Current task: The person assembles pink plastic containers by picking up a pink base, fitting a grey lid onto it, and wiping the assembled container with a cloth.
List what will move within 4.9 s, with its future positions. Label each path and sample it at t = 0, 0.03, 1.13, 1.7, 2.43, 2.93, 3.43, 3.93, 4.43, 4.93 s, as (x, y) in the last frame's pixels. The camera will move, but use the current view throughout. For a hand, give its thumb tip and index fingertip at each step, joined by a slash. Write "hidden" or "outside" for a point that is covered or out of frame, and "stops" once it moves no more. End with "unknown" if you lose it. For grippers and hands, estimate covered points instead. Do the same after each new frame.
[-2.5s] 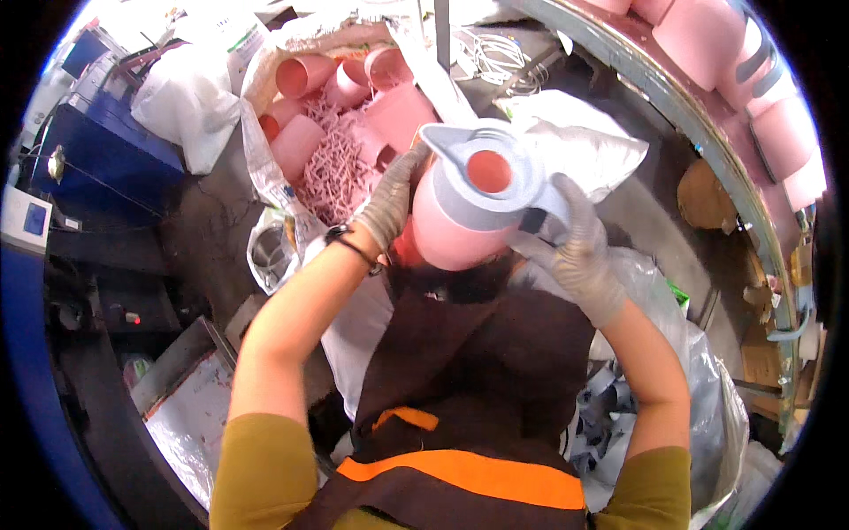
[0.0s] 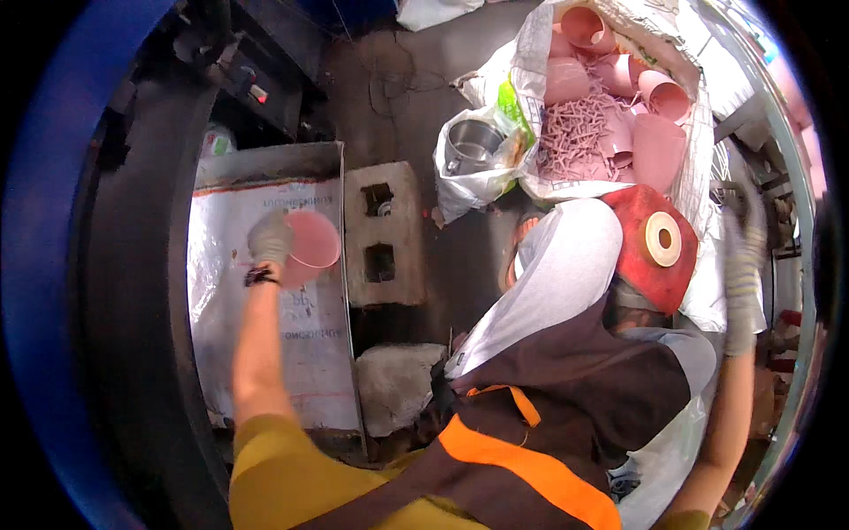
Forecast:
pink plastic jug body: (305, 246) (308, 231) (499, 169) (601, 416) (623, 404) (600, 385) (610, 408) (612, 404) (608, 409) (595, 410)
grey lid with spout and handle: hidden hidden hidden hidden hidden (624, 474) (684, 366) (663, 347) (652, 353) (649, 360)
left hand: (291, 223)/(287, 211) (284, 206)/(284, 191) (460, 140)/(469, 123) (640, 360)/(644, 352) (666, 353)/(649, 365) (636, 340)/(640, 325) (652, 363)/(662, 343) (659, 342)/(662, 337) (658, 359)/(657, 344) (668, 277)/(667, 241)
right hand: (724, 219)/(736, 191) (687, 216)/(697, 183) (615, 368)/(630, 343) (675, 440)/(677, 431) (568, 443)/(569, 439) (596, 484)/(609, 490) (708, 400)/(699, 383) (692, 371)/(681, 361) (670, 376)/(670, 357) (653, 400)/(668, 365)

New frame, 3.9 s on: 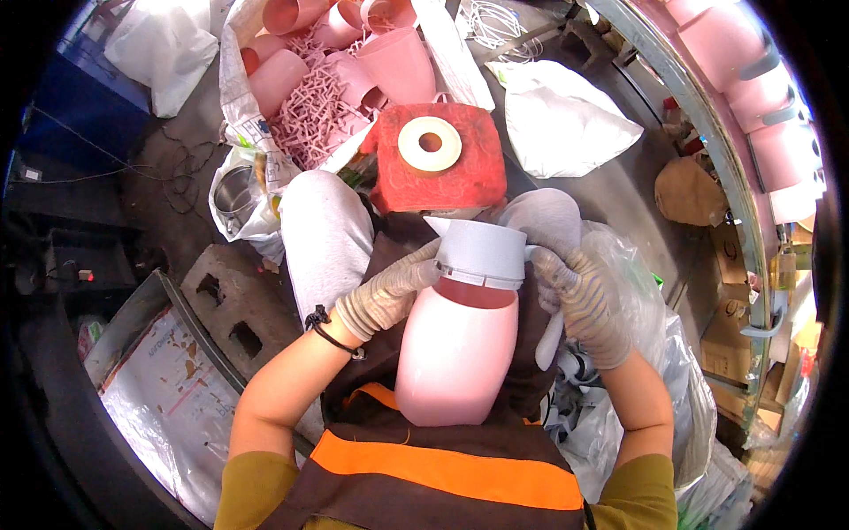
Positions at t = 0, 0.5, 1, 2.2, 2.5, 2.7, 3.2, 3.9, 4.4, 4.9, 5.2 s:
round wooden disc with centre hole: (428, 143) (428, 143) (435, 142) (396, 82) outside outside (386, 45) (401, 79) (411, 104) stops
pink plastic jug body: (456, 352) (459, 357) (463, 356) (446, 137) (449, 137) (454, 141) (455, 138) (460, 165) (463, 317) stops
grey lid with spout and handle: (483, 253) (479, 266) (489, 270) (461, 89) (463, 82) (467, 80) (470, 82) (504, 120) (500, 196) (499, 210) (502, 216)
left hand: (444, 266)/(482, 240) (466, 279)/(484, 250) (451, 177)/(431, 143) (404, 71)/(413, 82) outside outside (402, 55)/(387, 62) (430, 119)/(441, 100) (447, 227)/(484, 242) (437, 201)/(480, 217) (438, 209)/(478, 220)
right hand: (539, 252)/(525, 248) (523, 271)/(516, 248) (523, 307)/(523, 255) (486, 143)/(509, 79) (500, 117)/(512, 91) (501, 114)/(516, 91) (509, 110)/(520, 91) (542, 135)/(539, 120) (546, 218)/(531, 233) (553, 221)/(539, 223) (553, 223)/(541, 226)

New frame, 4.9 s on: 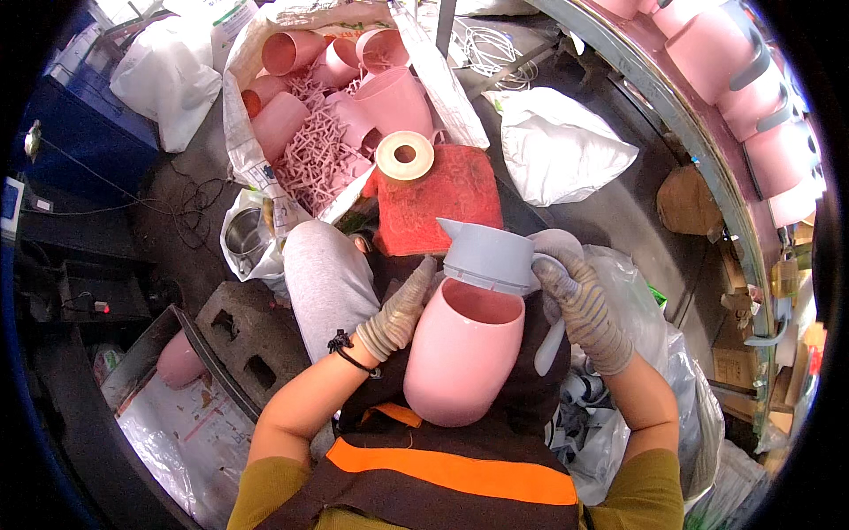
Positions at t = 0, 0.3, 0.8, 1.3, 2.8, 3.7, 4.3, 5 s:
round wooden disc with centre hole: (405, 155) (405, 155) (405, 155) (405, 155) hidden (529, 138) (509, 122) (418, 196)
pink plastic jug body: (463, 351) (464, 354) (463, 375) (462, 387) (461, 210) (467, 218) (461, 211) (700, 70)
grey lid with spout and handle: (490, 257) (493, 262) (481, 292) (484, 308) (478, 165) (528, 175) (525, 161) (749, 34)
left hand: (431, 252)/(475, 260) (433, 258)/(473, 262) (455, 299)/(483, 285) (464, 326)/(483, 308) (411, 164)/(414, 140) (532, 160)/(526, 95) (513, 144)/(500, 86) (413, 195)/(396, 164)
right hand: (541, 265)/(529, 266) (541, 267)/(532, 268) (524, 298)/(523, 286) (522, 320)/(522, 303) (514, 203)/(523, 157) (516, 188)/(519, 158) (520, 176)/(522, 146) (751, 60)/(758, 53)

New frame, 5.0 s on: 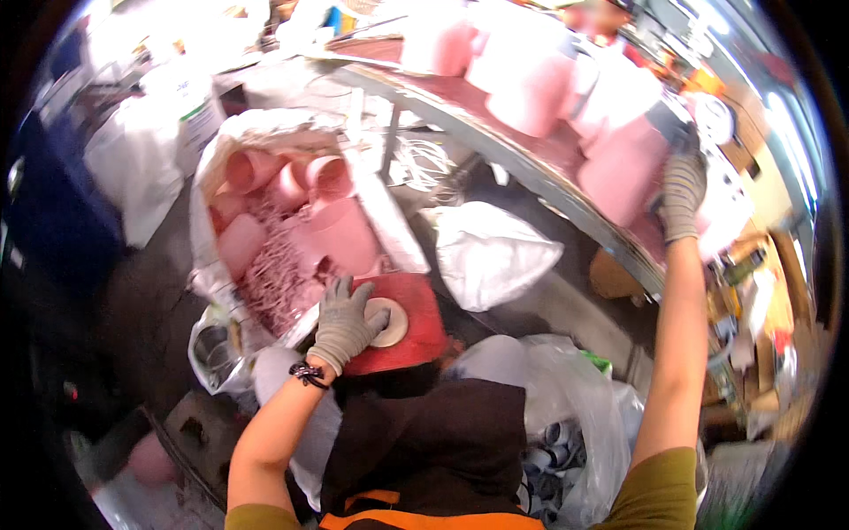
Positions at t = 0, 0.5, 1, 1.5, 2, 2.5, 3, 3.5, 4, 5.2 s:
pink plastic jug body: (153, 460) (148, 452) (136, 463) (257, 436) (280, 398) (376, 476) (492, 454) (463, 462) (441, 467) (436, 472)
grey lid with spout and handle: hidden hidden hidden hidden hidden hidden hidden (571, 398) (451, 395) (444, 407)
thin pink plastic sprue: hidden hidden (143, 404) (314, 415) (300, 403) hidden hidden hidden hidden hidden
left hand: (379, 320)/(364, 292) (164, 430)/(146, 423) (124, 463)/(122, 450) (200, 398)/(206, 388) (235, 377)/(236, 350) (303, 424)/(311, 405) (449, 407)/(450, 403) (437, 411)/(451, 395) (429, 422)/(446, 393) (434, 413)/(441, 398)

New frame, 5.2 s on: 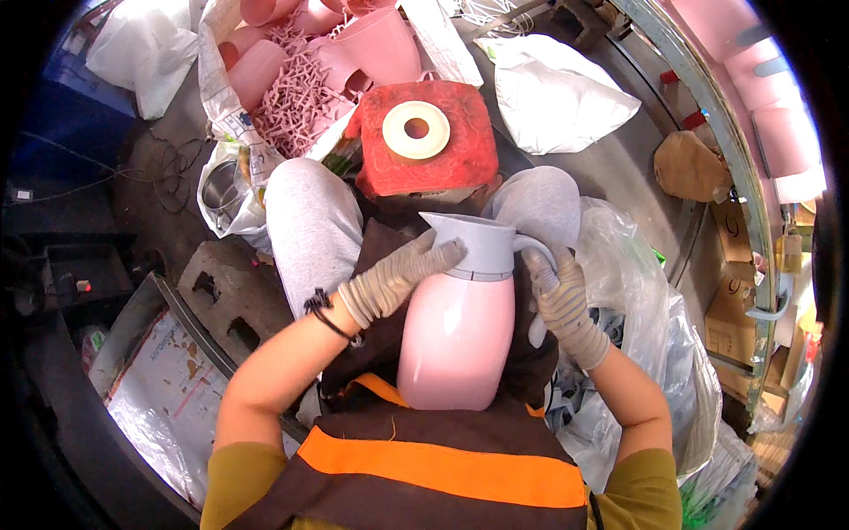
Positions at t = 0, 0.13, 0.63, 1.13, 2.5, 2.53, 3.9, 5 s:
round wooden disc with centre hole: (417, 129) (417, 129) (417, 129) (399, 248) (515, 47) (509, 50) (420, 124) (420, 124)
pink plastic jug body: (455, 339) (457, 340) (462, 339) (476, 341) (456, 143) (456, 146) hidden hidden
grey lid with spout and handle: (476, 246) (476, 244) (487, 251) (530, 270) (521, 113) (511, 110) hidden hidden
left hand: (461, 252)/(474, 236) (464, 250)/(481, 236) (448, 181)/(436, 150) (417, 231)/(413, 214) (526, 78)/(512, 16) (520, 86)/(510, 17) (200, 355)/(197, 359) (268, 276)/(266, 234)
right hand: (528, 252)/(524, 235) (528, 250)/(523, 232) (530, 272)/(533, 246) (545, 339)/(575, 270) (503, 129)/(518, 99) (498, 131)/(511, 104) unknown

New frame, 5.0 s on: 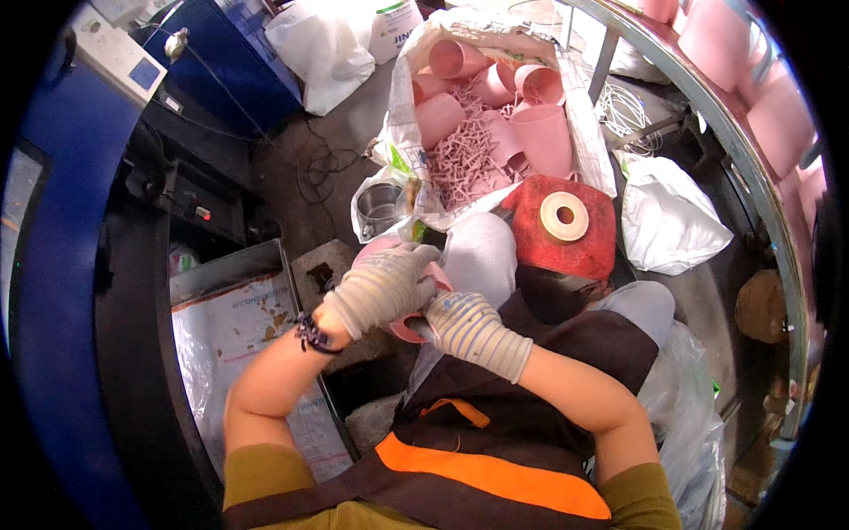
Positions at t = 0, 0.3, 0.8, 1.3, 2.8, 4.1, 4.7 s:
pink plastic jug body: (398, 285) (393, 342) (437, 271) (397, 317) (560, 373) (549, 378) (550, 386)
grey lid with spout and handle: hidden hidden hidden hidden hidden (588, 300) (580, 324)
thin pink plastic sprue: hidden (400, 334) (497, 286) (732, 364) hidden hidden hidden
left hand: (424, 286)/(432, 255) (411, 298)/(421, 289) (467, 335)/(466, 315) (372, 222)/(352, 256) (587, 312)/(597, 317) (550, 273)/(587, 293) (565, 289)/(592, 293)
right hand: (420, 322)/(426, 307) (413, 347)/(404, 329) (484, 295)/(491, 277) (591, 306)/(584, 260) (587, 444)/(590, 439) (635, 314)/(624, 303) (619, 332)/(613, 326)

